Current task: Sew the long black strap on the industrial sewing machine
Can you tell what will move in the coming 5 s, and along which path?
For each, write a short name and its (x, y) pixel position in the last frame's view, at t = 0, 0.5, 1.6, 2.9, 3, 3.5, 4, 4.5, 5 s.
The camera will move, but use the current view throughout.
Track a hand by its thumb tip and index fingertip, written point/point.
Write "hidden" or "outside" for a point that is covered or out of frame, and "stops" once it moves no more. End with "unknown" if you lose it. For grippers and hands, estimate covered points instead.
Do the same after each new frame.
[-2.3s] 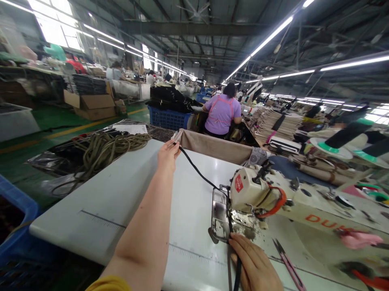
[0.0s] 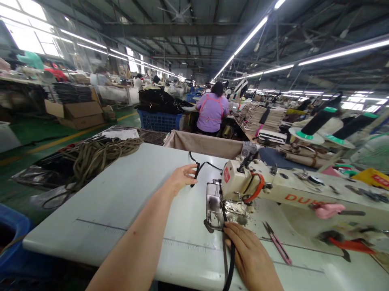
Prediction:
long black strap: (213, 166) (213, 165) (214, 164) (216, 164) (216, 165) (203, 201) (215, 231) (217, 237) (218, 243)
left hand: (199, 183)/(198, 166) (200, 180)/(197, 165) (199, 185)/(198, 165) (201, 186)/(205, 164) (203, 184)/(204, 164) (210, 190)/(210, 175) (210, 186)/(208, 175) (210, 190)/(208, 178) (210, 189)/(206, 178)
right hand: (229, 241)/(223, 229) (229, 241)/(223, 228) (229, 241)/(223, 228) (238, 237)/(226, 226) (234, 233)/(224, 223) (200, 218)/(198, 223) (229, 282)/(216, 288) outside outside

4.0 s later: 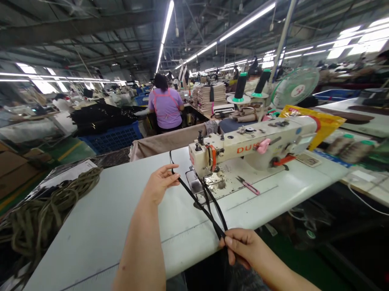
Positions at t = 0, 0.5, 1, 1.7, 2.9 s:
long black strap: (201, 206) (204, 210) (207, 213) stops
right hand: (222, 233)/(219, 245) (226, 239)/(223, 250) (229, 242)/(228, 251) (236, 247)/(230, 251) (239, 243)/(237, 253)

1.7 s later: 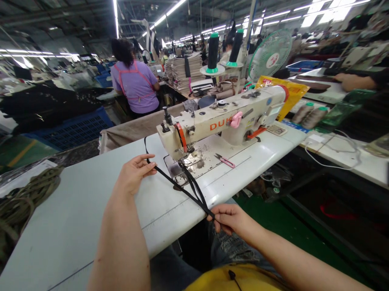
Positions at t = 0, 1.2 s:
left hand: (158, 163)/(155, 156) (151, 160)/(146, 154)

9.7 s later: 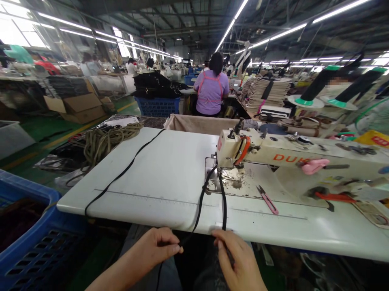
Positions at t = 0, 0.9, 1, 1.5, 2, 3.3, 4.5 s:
long black strap: (199, 212) (194, 221) (194, 221) (194, 220) (198, 216) (197, 221) (195, 216)
left hand: (182, 245)/(181, 251) (182, 241)/(182, 251) (182, 241)/(183, 251) (181, 241)/(184, 246) (187, 268)/(186, 270) (177, 268)/(168, 277) (174, 231)/(177, 228)
right hand: (218, 240)/(210, 233) (199, 208)/(198, 221) (198, 207)/(198, 220) (202, 205)/(200, 215) (189, 219)/(188, 229) (207, 197)/(205, 202) (239, 215)/(234, 209)

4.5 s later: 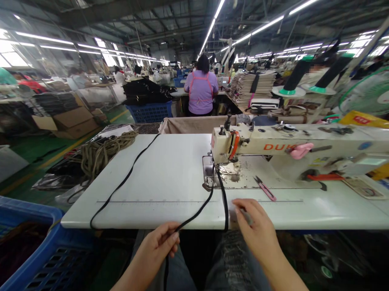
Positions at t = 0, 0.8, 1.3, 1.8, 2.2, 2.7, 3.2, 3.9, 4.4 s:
long black strap: (198, 213) (194, 201) (194, 187) (200, 176) (202, 156) (207, 148) (206, 148) (199, 147) (192, 146)
left hand: (179, 231)/(182, 227) (175, 213)/(178, 206) (171, 205)/(173, 202) (180, 193)/(182, 190) (193, 176)/(195, 172) (199, 157)/(201, 155) (197, 155)/(202, 151) (179, 151)/(182, 148) (166, 147)/(170, 146)
right hand: (239, 206)/(233, 202) (222, 223)/(219, 210) (221, 188)/(217, 182) (224, 192)/(216, 189) (222, 191)/(216, 186) (221, 191)/(214, 185) stops

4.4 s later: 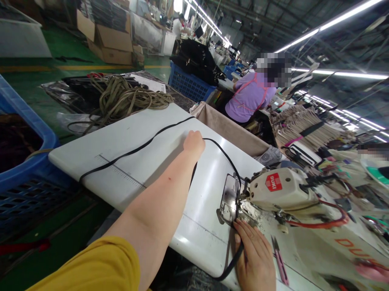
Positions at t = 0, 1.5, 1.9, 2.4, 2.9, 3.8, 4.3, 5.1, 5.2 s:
long black strap: (230, 160) (240, 157) (247, 159) (238, 176) (235, 177) (231, 176) (230, 173) (236, 170) (235, 170)
left hand: (198, 139)/(200, 139) (234, 179)/(242, 178) (227, 186)/(239, 188) (230, 176)/(234, 173) (228, 168)/(228, 161) (217, 150)/(211, 143) (210, 144)/(202, 137) (228, 173)/(229, 162) (227, 170)/(224, 157)

